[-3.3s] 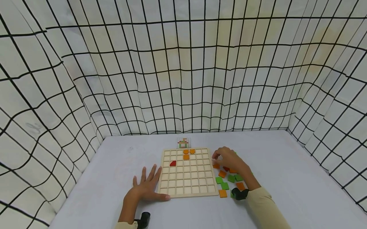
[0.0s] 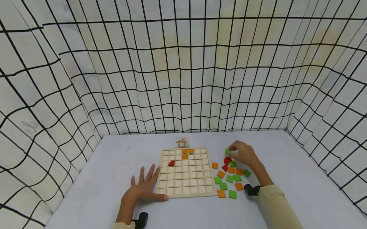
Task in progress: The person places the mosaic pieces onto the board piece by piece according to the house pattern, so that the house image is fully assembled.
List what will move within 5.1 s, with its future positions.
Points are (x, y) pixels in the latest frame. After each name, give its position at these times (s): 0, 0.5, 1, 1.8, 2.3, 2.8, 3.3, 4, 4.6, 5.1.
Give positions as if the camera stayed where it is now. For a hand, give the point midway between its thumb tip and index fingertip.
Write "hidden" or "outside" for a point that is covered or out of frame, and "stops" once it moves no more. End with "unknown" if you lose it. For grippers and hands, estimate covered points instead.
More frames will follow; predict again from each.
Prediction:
green square tile: (228, 151) (214, 154) (198, 158) (181, 161) stops
right hand: (220, 152) (207, 155) (191, 158) (173, 161) (172, 162) (171, 163) (171, 163) (174, 161) (184, 157) (196, 157)

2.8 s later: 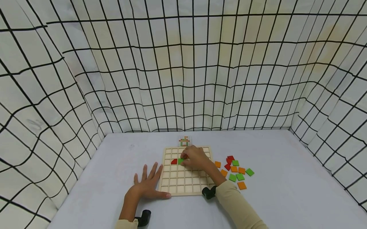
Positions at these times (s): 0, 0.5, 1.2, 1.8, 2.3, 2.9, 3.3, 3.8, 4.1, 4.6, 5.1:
right hand: (173, 161) (173, 161) (176, 160) (186, 156) (199, 156) (217, 157) (226, 161) stops

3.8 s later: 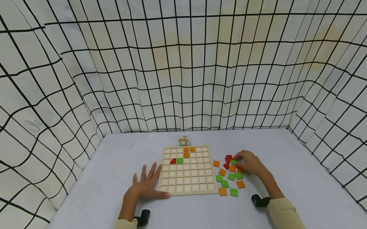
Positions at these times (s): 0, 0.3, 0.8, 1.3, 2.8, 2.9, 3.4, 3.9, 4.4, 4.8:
green square tile: (233, 162) (234, 162) (234, 163) (235, 161) (203, 158) (200, 158) (191, 158) (187, 159) stops
right hand: (226, 162) (226, 162) (227, 163) (227, 162) (195, 158) (193, 159) (184, 159) (181, 160) stops

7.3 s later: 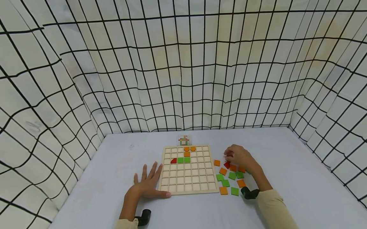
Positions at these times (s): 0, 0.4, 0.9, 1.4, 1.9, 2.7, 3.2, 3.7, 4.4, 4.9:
red quarter-circle tile: hidden (229, 156) (230, 156) (230, 156) (228, 156) (227, 154) (223, 152) (209, 153) (196, 156) (194, 157)
right hand: (217, 157) (223, 155) (223, 155) (223, 155) (220, 154) (217, 156) (214, 155) (200, 155) (187, 159) (184, 160)

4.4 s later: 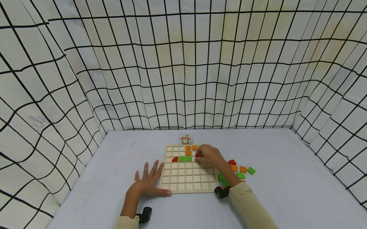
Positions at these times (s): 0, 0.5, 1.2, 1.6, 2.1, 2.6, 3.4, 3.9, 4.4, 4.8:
right hand: (189, 158) (186, 159) (186, 160) (186, 160) (189, 157) (202, 154) (223, 160) (225, 161) stops

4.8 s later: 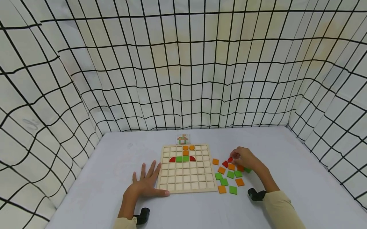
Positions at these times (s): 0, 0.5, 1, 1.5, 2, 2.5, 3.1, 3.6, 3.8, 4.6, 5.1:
red quarter-circle tile: (230, 160) (230, 159) (221, 156) (203, 158) (185, 162) (174, 165) (165, 165) stops
right hand: (223, 159) (224, 159) (215, 157) (197, 158) (179, 163) (168, 165) (161, 166) (160, 166) (160, 166) (161, 165) (172, 159)

